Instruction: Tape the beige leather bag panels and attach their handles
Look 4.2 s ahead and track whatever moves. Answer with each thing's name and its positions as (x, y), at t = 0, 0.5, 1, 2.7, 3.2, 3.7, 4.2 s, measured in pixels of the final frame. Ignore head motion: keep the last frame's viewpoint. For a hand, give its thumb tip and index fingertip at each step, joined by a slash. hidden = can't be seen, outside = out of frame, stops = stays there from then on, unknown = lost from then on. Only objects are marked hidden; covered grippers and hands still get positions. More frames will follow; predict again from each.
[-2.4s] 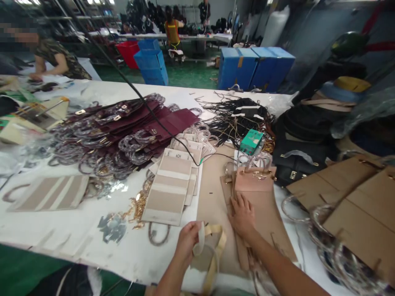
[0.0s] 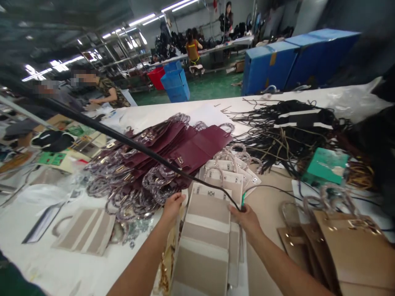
strip of tape with yellowish backing: (173, 234) (193, 248) (189, 249) (174, 240) (174, 256) outside hidden
beige striped bag panel with handle: (204, 245) (226, 254) (254, 251) (269, 233) (267, 295) outside hidden
stack of beige striped bag panels: (223, 193) (237, 195) (245, 193) (246, 187) (249, 220) (255, 273) (263, 268)
left hand: (187, 195)/(186, 197) (202, 216)/(201, 216) (195, 216)/(193, 218) (188, 179)/(189, 178) (182, 186)/(178, 190) outside unknown
right hand: (229, 205)/(234, 206) (242, 213)/(237, 210) (260, 216)/(252, 212) (267, 210)/(265, 203) unknown

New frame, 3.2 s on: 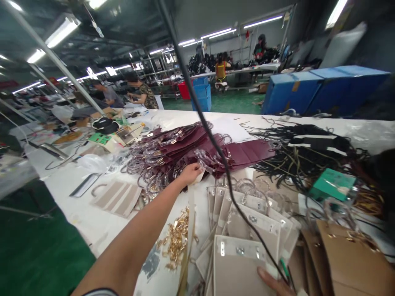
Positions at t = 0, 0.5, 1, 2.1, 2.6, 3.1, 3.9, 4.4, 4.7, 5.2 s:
strip of tape with yellowish backing: (191, 218) outside hidden hidden outside outside outside outside outside outside
beige striped bag panel with handle: (259, 266) outside outside outside stops
stack of beige striped bag panels: (253, 212) (252, 250) (260, 249) stops
left hand: (204, 171)/(200, 173) (177, 259)/(172, 263) unknown

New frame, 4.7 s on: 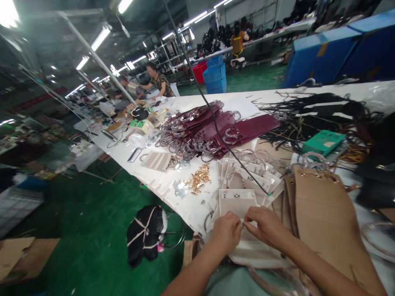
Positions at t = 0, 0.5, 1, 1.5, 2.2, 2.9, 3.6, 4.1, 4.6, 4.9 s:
strip of tape with yellowish backing: (242, 222) (234, 220) (230, 216) (211, 214) (216, 224) (224, 215) (225, 211) (229, 210) (230, 210) (224, 206)
left hand: (241, 226)/(241, 230) (235, 220)/(234, 223) (232, 215)/(231, 219) (215, 201)/(213, 206) (210, 217)/(206, 214) (225, 209)/(225, 213) (229, 215)/(228, 208) (232, 217)/(232, 209) (231, 210)/(234, 211) (222, 206)/(225, 211)
right hand: (246, 223)/(248, 226) (241, 193)/(242, 198) (240, 190)/(243, 189) (214, 209)/(222, 211) (218, 226)/(215, 231) (236, 221)/(232, 205) (231, 209)/(232, 211) (235, 206)/(235, 210) (235, 207)/(235, 210) (229, 201)/(229, 205)

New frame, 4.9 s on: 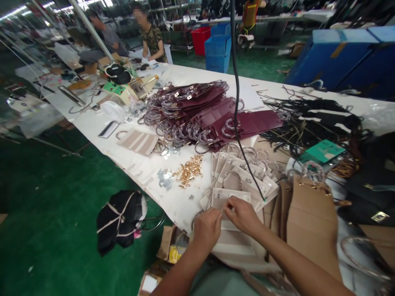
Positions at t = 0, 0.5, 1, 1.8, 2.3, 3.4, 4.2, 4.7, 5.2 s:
strip of tape with yellowish backing: (222, 214) (212, 216) (214, 216) (231, 218) (214, 222) (240, 214) (244, 223) (249, 219) (235, 210)
left hand: (219, 214)/(221, 219) (212, 215)/(215, 213) (216, 219)/(217, 213) (233, 219)/(232, 217) (252, 224)/(252, 227) (242, 218)/(242, 214) (248, 225)/(248, 225) (248, 217)/(250, 220) (235, 209)/(235, 210)
right hand: (227, 208)/(227, 212) (218, 193)/(217, 196) (221, 200)/(219, 197) (241, 217)/(240, 219) (259, 190)/(255, 191) (276, 190)/(275, 185) (254, 222)/(253, 223) (256, 194)/(255, 198) (252, 177)/(252, 179)

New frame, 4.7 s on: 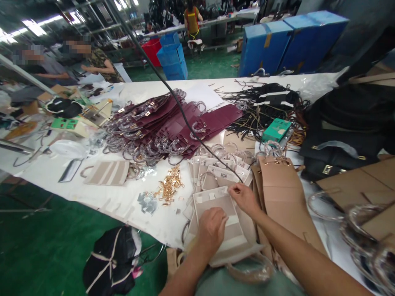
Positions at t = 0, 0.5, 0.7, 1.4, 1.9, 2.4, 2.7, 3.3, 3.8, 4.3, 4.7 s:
strip of tape with yellowish backing: (226, 219) (217, 212) (216, 212) (217, 218) (218, 223) (212, 199) (199, 184) (191, 226) (194, 223) (204, 220) (218, 213)
left hand: (224, 217)/(227, 220) (216, 212)/(217, 213) (216, 213)/(218, 210) (220, 211)/(219, 215) (222, 218)/(221, 215) (214, 197)/(217, 199) (205, 183)/(207, 183) (198, 191)/(200, 192) (200, 197)/(202, 198) (210, 203)/(212, 205) (221, 209)/(222, 207)
right hand: (229, 190)/(229, 195) (225, 174)/(226, 176) (230, 171)/(233, 169) (222, 210)/(220, 212) (224, 211)/(220, 211) (221, 182)/(220, 186) (219, 168)/(218, 171) (214, 170)/(214, 169) (221, 169)/(228, 166) (234, 183)/(237, 183) (234, 205)/(229, 197)

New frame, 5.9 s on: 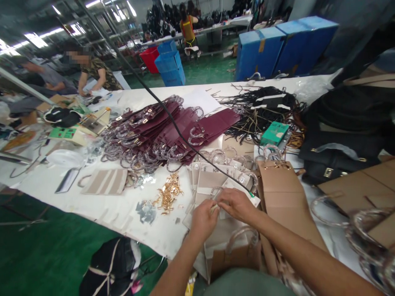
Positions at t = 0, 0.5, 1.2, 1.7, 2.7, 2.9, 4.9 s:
strip of tape with yellowish backing: (215, 206) (217, 206) (216, 209) (216, 210) (218, 214) (214, 214) hidden
right hand: (219, 204)/(219, 205) (229, 172)/(228, 174) (229, 170)/(234, 169) unknown

